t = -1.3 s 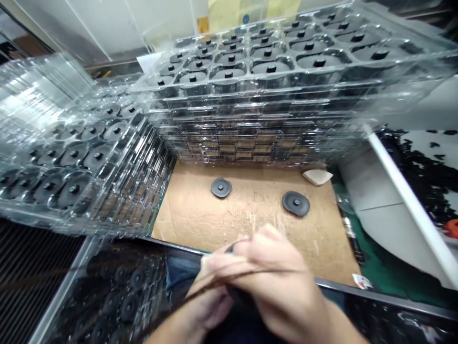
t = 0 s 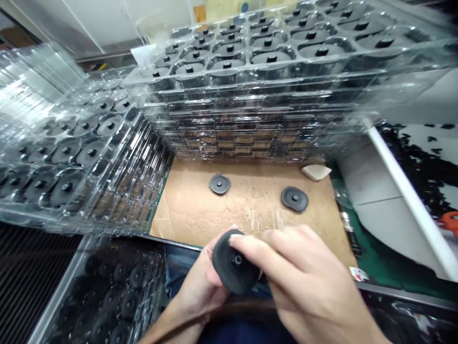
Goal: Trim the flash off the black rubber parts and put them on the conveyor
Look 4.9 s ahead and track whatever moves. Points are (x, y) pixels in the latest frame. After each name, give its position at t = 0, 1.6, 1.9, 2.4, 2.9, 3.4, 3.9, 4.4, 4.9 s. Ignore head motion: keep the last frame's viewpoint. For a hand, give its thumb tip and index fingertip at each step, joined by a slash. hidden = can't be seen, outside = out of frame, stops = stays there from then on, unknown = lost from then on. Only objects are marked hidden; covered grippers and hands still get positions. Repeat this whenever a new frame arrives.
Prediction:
black oval rubber part: (236, 261) (230, 253) (233, 247) (234, 264) (231, 254) (228, 247) (231, 245) (236, 261) (233, 256)
cream wedge-shaped sponge: (235, 238) (274, 284) (220, 266) (260, 270) (226, 268) (254, 276) (217, 255) (261, 277) (221, 268)
left hand: (233, 258)/(239, 235) (231, 263)/(231, 228) (229, 267)/(232, 230) (223, 282)/(232, 235) unknown
right hand: (261, 258)/(235, 247) (276, 274)/(261, 263) (246, 272)/(223, 252) (265, 273)/(241, 255) (242, 267)/(215, 264) (251, 257)/(242, 256) (238, 256)/(221, 243) (265, 273)/(247, 260) (247, 257)/(223, 257)

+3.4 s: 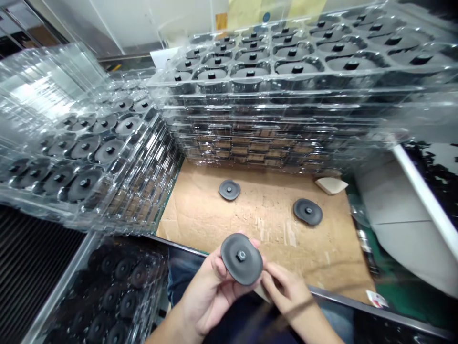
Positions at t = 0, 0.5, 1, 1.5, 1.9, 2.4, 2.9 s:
black oval rubber part: (241, 258) (244, 257) (251, 275) (247, 269) (251, 285) (248, 269) (247, 279)
cream wedge-shaped sponge: (263, 290) (232, 264) (278, 294) (237, 283) (249, 232) stops
left hand: (226, 257)/(242, 239) (238, 261)/(241, 239) (254, 293)/(249, 244) (265, 284)/(269, 265) (240, 272)/(259, 249) (250, 298)/(219, 223) (261, 316)/(228, 231)
right hand: (260, 269)/(249, 267) (255, 271)/(236, 255) (283, 291)/(263, 275) (268, 274)/(241, 270) (258, 226)/(250, 219) (269, 246)/(259, 240) (264, 292)/(259, 281)

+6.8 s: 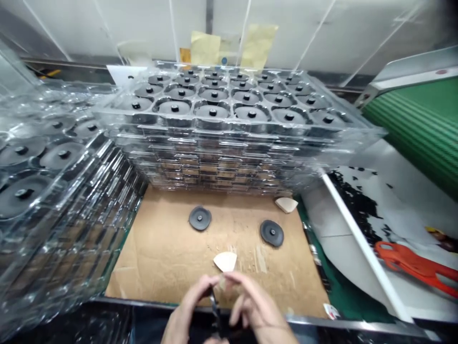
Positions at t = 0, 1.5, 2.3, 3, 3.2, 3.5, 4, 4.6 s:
black oval rubber part: (215, 311) (187, 264) (196, 281) (222, 339) outside outside (213, 325) (218, 329)
cream wedge-shaped sponge: (225, 261) (195, 268) (204, 293) (230, 306) (233, 292) (234, 281) (243, 287) outside
left hand: (205, 317)/(198, 270) (181, 269)/(178, 253) (195, 286)/(196, 260) outside/(219, 295) outside/(221, 309) outside/(212, 296) (191, 335)/(208, 284) outside/(215, 294)
right hand: (240, 296)/(225, 270) (199, 265)/(190, 263) (202, 291)/(186, 286) outside/(217, 332) (223, 328)/(192, 332) (240, 278)/(229, 267) (245, 294)/(239, 277) outside

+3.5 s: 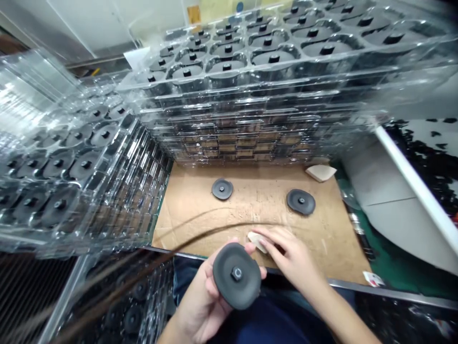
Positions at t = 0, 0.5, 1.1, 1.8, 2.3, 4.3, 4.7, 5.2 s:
black oval rubber part: (237, 275) (236, 264) (241, 267) (265, 295) hidden (244, 285) (234, 258) (237, 237)
cream wedge-shaped sponge: (258, 241) (267, 249) (251, 299) (293, 305) hidden hidden (259, 239) (224, 260)
left hand: (219, 286)/(234, 243) (216, 266)/(231, 236) (246, 280)/(238, 243) (263, 324)/(252, 252) unknown
right hand: (263, 238)/(252, 230) (269, 254)/(263, 241) (243, 286)/(225, 290) (293, 306)/(269, 294) (280, 296)/(251, 292) (255, 263)/(229, 263) (262, 238)/(252, 230) (245, 271)/(222, 255)

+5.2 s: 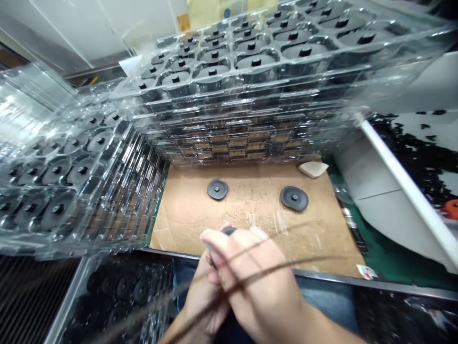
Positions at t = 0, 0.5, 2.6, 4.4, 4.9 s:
black oval rubber part: (229, 235) (231, 257) (229, 277) (225, 268) (239, 272)
cream wedge-shaped sponge: (213, 255) hidden (265, 237) (277, 289) (285, 293)
left hand: (227, 260)/(227, 231) (222, 275)/(225, 227) (228, 287)/(231, 246) (220, 282)/(222, 235) (233, 278)/(232, 241)

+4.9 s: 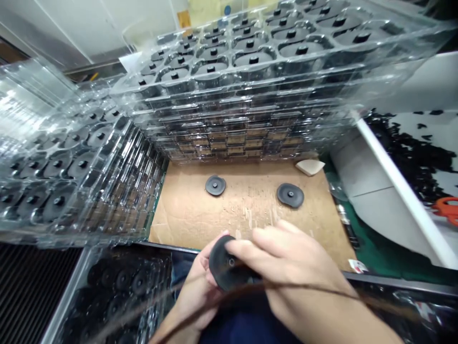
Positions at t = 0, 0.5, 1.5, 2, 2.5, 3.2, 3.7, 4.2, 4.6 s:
black oval rubber part: (231, 263) (226, 264) (215, 254) (234, 276) (239, 275) (227, 247) (228, 267) (227, 289) (223, 275)
cream wedge-shaped sponge: (274, 282) (282, 285) (268, 290) (240, 257) (224, 255) (208, 270) (249, 271) (217, 262) (252, 243)
left hand: (225, 268)/(226, 235) (225, 274)/(227, 232) (202, 259)/(215, 227) (229, 276)/(234, 242) (236, 274)/(241, 255) (218, 263)/(222, 231) (227, 283)/(226, 238) (234, 278)/(237, 254) (221, 269)/(232, 242)
right hand: (253, 249)/(225, 250) (283, 276)/(267, 268) (269, 270)/(256, 267) (239, 255)/(219, 255) (245, 258)/(221, 258) (234, 287)/(208, 266) (258, 278)/(235, 261) (234, 272)/(211, 273) (257, 241)/(247, 234)

